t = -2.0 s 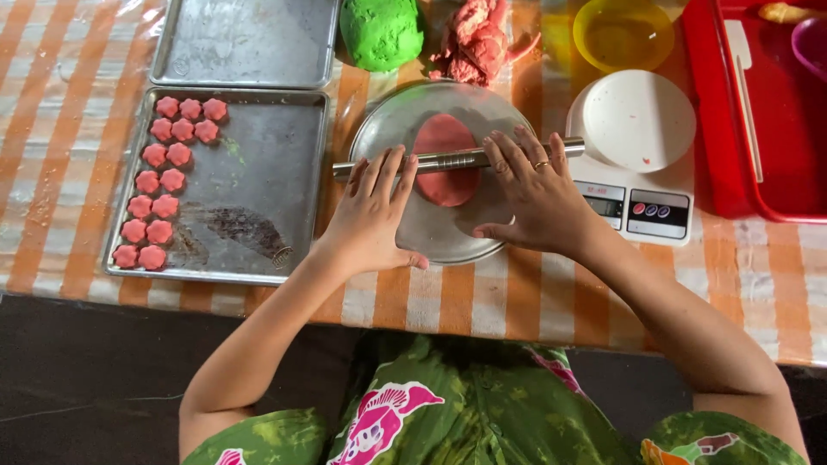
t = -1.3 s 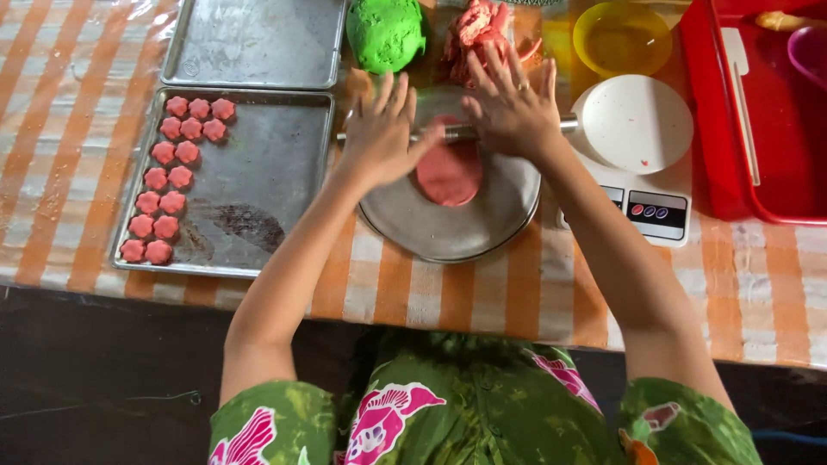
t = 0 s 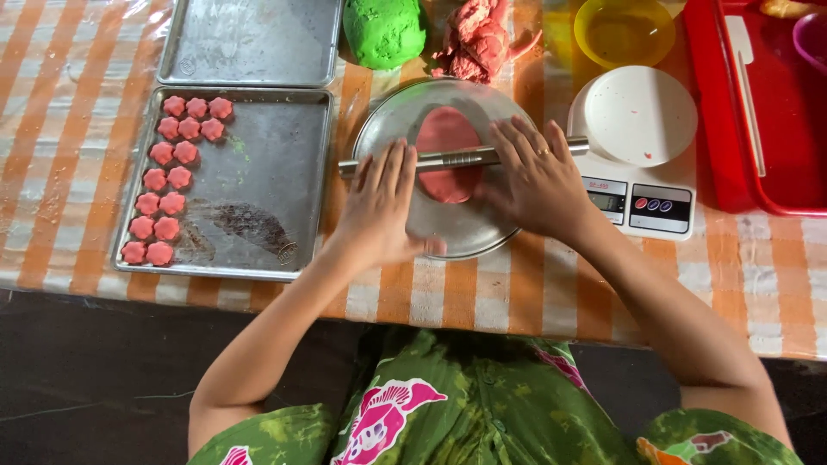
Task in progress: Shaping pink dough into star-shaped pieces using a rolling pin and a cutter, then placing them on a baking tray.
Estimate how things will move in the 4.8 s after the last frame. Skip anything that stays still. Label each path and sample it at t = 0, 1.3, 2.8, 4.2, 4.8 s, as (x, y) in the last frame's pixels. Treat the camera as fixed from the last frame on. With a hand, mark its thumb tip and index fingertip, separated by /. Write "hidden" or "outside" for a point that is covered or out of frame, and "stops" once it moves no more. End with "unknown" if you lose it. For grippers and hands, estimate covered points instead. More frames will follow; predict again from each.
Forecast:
steel rolling pin: (463, 158) (467, 193) (465, 248) (487, 177) (465, 129)
flat oval of pink dough: (448, 154) (449, 157) (450, 158) (452, 139) (452, 137)
left hand: (445, 254)/(412, 153) (424, 257)/(415, 190) (454, 118)/(441, 120) (421, 96)/(432, 70) (441, 109)/(419, 74)
right hand: (476, 196)/(491, 128) (496, 251)/(498, 198) (492, 244)/(475, 233) (517, 178)/(495, 165) (469, 99)/(485, 50)

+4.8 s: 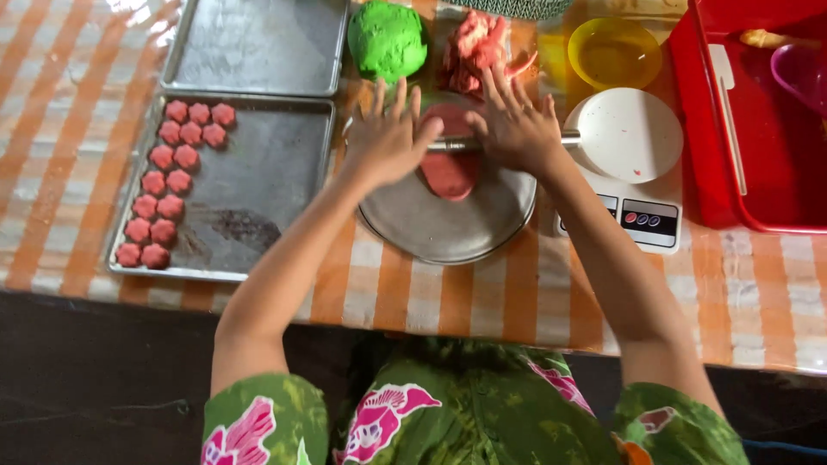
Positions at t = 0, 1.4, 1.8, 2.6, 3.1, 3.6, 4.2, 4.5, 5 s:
steel rolling pin: (463, 143) (462, 138) (467, 162) (461, 119) (458, 102) (461, 117) (461, 143) (465, 154) (465, 165)
left hand: (441, 124)/(420, 90) (418, 118)/(401, 93) (421, 186)/(407, 144) (414, 64)/(394, 20) (389, 21)/outside (424, 85)/(415, 48) (424, 158)/(414, 114) (431, 247)/(415, 143) (438, 243)/(415, 160)
right hand: (467, 116)/(482, 70) (485, 108)/(502, 64) (493, 158)/(500, 119) (489, 46)/outside outside (502, 47)/(536, 2) (492, 111)/(502, 85) (498, 147)/(498, 123) (498, 163)/(496, 127)

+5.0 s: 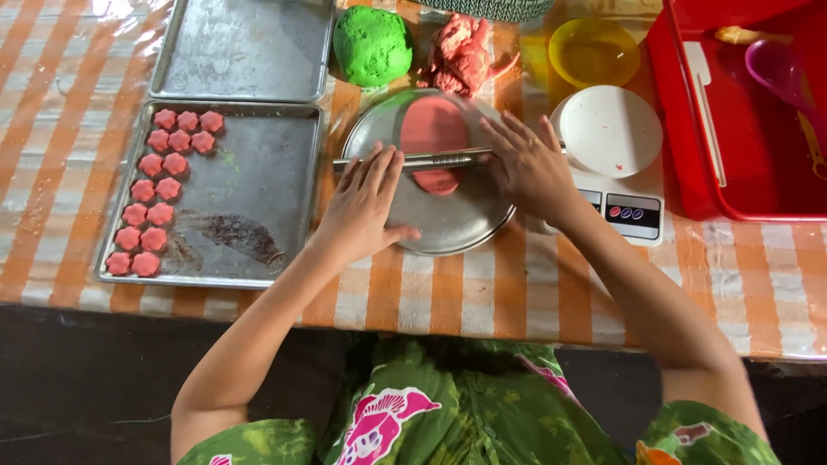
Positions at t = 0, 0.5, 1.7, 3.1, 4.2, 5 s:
steel rolling pin: (451, 159) (446, 109) (450, 167) (438, 130) (439, 167) (439, 190)
flat oval of pink dough: (434, 145) (436, 144) (437, 145) (437, 146) (432, 160) (435, 161)
left hand: (426, 237)/(401, 155) (408, 64)/(388, 31) (424, 237)/(391, 170) (414, 153)/(401, 117) (402, 275)/(404, 155) (400, 271)/(407, 181)
right hand: (484, 157)/(481, 121) (485, 24)/outside (496, 187)/(497, 144) (486, 144)/(486, 102) (485, 256)/(490, 149) (497, 247)/(500, 186)

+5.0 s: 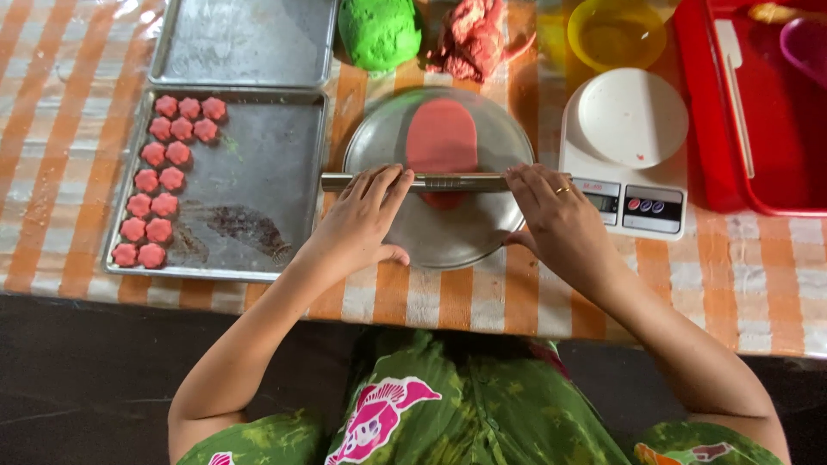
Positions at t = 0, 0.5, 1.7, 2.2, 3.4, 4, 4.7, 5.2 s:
steel rolling pin: (446, 182) (449, 197) (444, 233) (437, 232) (432, 258) (431, 256) (475, 302) outside
flat oval of pink dough: (442, 152) (444, 156) (442, 162) (449, 162) (465, 62) (439, 166) (449, 156) (447, 154)
left hand: (405, 266)/(413, 173) (422, 177)/(426, 152) (447, 134)/(448, 117) (460, 124)/(452, 129) (478, 19)/(482, 20) (449, 226)/(451, 213) (482, 199)/(478, 136) outside
right hand: (505, 241)/(510, 178) (505, 215)/(497, 183) (496, 238)/(484, 223) (488, 246)/(478, 216) (493, 266)/(480, 244) (493, 267)/(479, 245) (540, 306)/(514, 285) outside

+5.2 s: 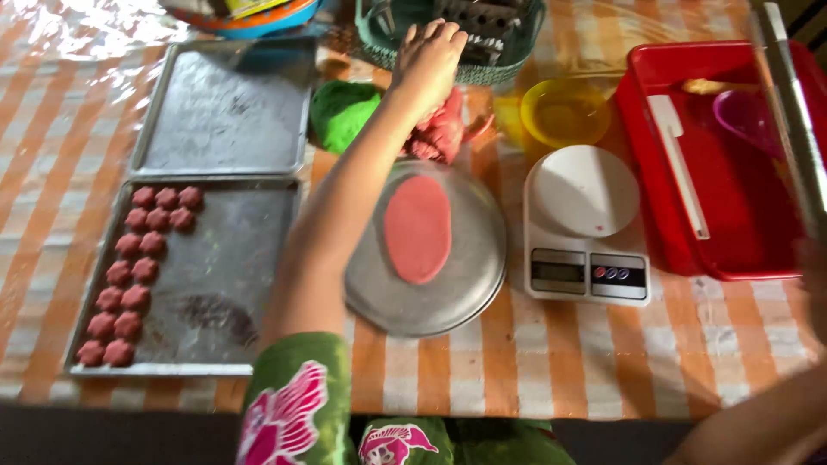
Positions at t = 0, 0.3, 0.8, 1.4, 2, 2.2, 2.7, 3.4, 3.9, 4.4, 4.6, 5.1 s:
steel rolling pin: (801, 142) (692, 192) (708, 199) (716, 195) (709, 198) (710, 201) (695, 193) stops
metal cutter with black handle: (473, 26) (469, 31) (472, 11) (417, 218) (414, 222) (415, 221) (414, 225) (420, 229) (413, 230) (413, 227) stops
left hand: (450, 57)/(461, 42) (453, 66)/(462, 64) (453, 3)/outside (405, 202)/(406, 197) (411, 201)/(396, 202) (411, 203)/(404, 185) (398, 200)/(394, 183) (452, 236)/(427, 245) (443, 231)/(422, 244) (439, 233)/(437, 242) (441, 233)/(437, 244) (451, 233)/(437, 240)
right hand: (790, 225)/(778, 216) (709, 242)/(721, 209) (722, 228)/(729, 206) (735, 215)/(754, 190) (723, 219)/(732, 199) (724, 219)/(732, 200) (540, 194)/(527, 176) (367, 162)/(376, 164) (361, 152)/(373, 158) (370, 142)/(390, 156) (370, 143)/(392, 156) (371, 148)/(385, 159)

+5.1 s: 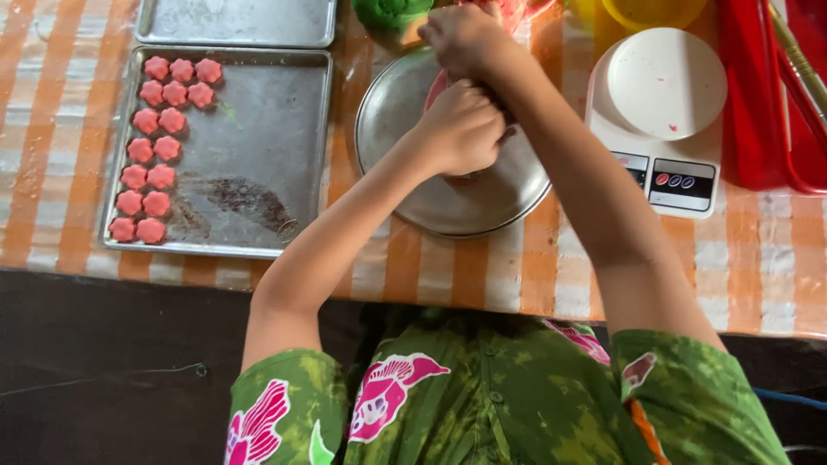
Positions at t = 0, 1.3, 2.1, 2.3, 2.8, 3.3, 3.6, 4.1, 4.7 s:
small scrap of pink dough: hidden hidden hidden hidden (528, 95) (546, 61) (533, 20) outside outside
left hand: (509, 130)/(490, 139) (511, 69)/(530, 58) (513, 93)/(550, 47) (499, 73)/(548, 33) (505, 84)/(551, 47) (488, 73)/(546, 22) (497, 93)/(514, 106) (507, 93)/(513, 113) (494, 96)/(513, 104)
right hand: (421, 26)/(435, 44) (489, 175)/(482, 60) (503, 120)/(509, 103) (489, 154)/(499, 114) (521, 115)/(520, 109) (559, 62)/(546, 59) (542, 7)/(542, 2) outside outside

